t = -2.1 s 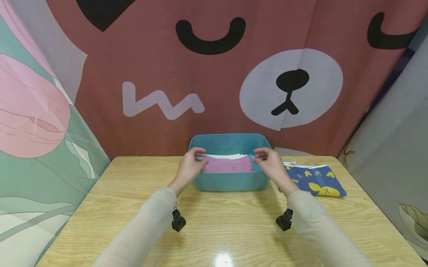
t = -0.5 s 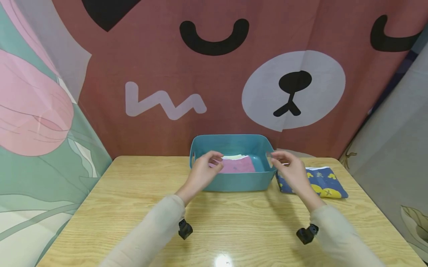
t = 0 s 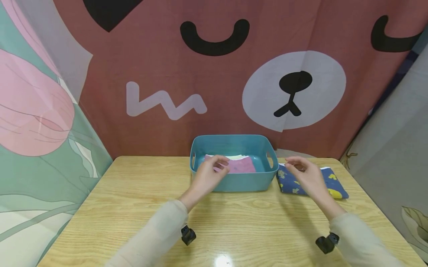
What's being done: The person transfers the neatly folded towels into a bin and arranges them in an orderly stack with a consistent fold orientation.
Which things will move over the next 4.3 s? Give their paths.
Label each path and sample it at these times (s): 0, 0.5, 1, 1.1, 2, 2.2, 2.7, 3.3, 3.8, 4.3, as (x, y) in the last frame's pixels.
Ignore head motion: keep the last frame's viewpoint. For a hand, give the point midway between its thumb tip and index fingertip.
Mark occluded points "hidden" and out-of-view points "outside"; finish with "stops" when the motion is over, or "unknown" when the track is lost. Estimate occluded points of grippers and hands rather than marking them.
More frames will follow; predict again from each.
left hand: (231, 165) (240, 171) (248, 179) (250, 181) (264, 188) (266, 190) (274, 194) (285, 193) (286, 188) (287, 184)
right hand: (288, 162) (299, 166) (310, 173) (312, 175) (333, 186) (340, 189) (349, 193) (355, 192) (354, 187) (352, 185)

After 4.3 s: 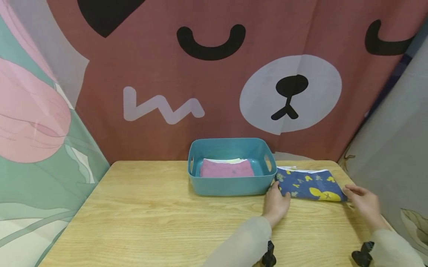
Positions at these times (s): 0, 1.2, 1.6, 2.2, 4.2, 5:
blue folded towel with yellow pattern: (310, 185) (310, 190) (313, 192) (315, 195) (320, 206) (307, 208)
left hand: (286, 187) (287, 186) (292, 191) (292, 195) (290, 211) (275, 215)
right hand: (350, 188) (342, 192) (345, 194) (349, 194) (356, 201) (340, 206)

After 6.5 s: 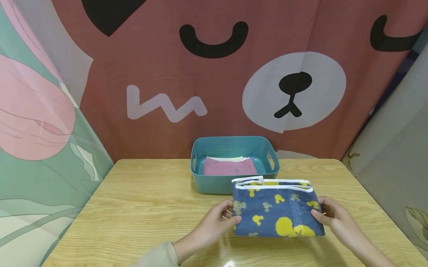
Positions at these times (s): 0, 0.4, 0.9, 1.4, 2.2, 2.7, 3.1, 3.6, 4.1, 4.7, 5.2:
blue folded towel with yellow pattern: (276, 209) (270, 209) (260, 209) (251, 207) (241, 197) (240, 189) (239, 183) (236, 176) (236, 166) (237, 156) (236, 150)
left hand: (242, 215) (235, 215) (225, 213) (217, 210) (208, 202) (207, 196) (206, 189) (204, 181) (203, 172) (206, 162) (208, 156)
right hand: (312, 209) (306, 210) (297, 212) (288, 210) (279, 200) (277, 193) (276, 187) (273, 178) (270, 168) (271, 157) (269, 151)

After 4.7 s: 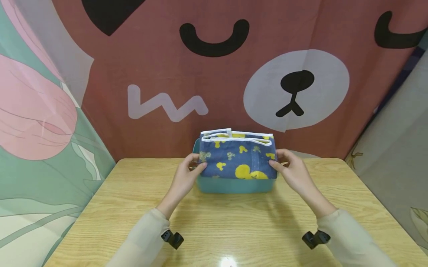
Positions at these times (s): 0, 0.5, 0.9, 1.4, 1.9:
right hand: (272, 157) (270, 151) (268, 149) (265, 151) (263, 154)

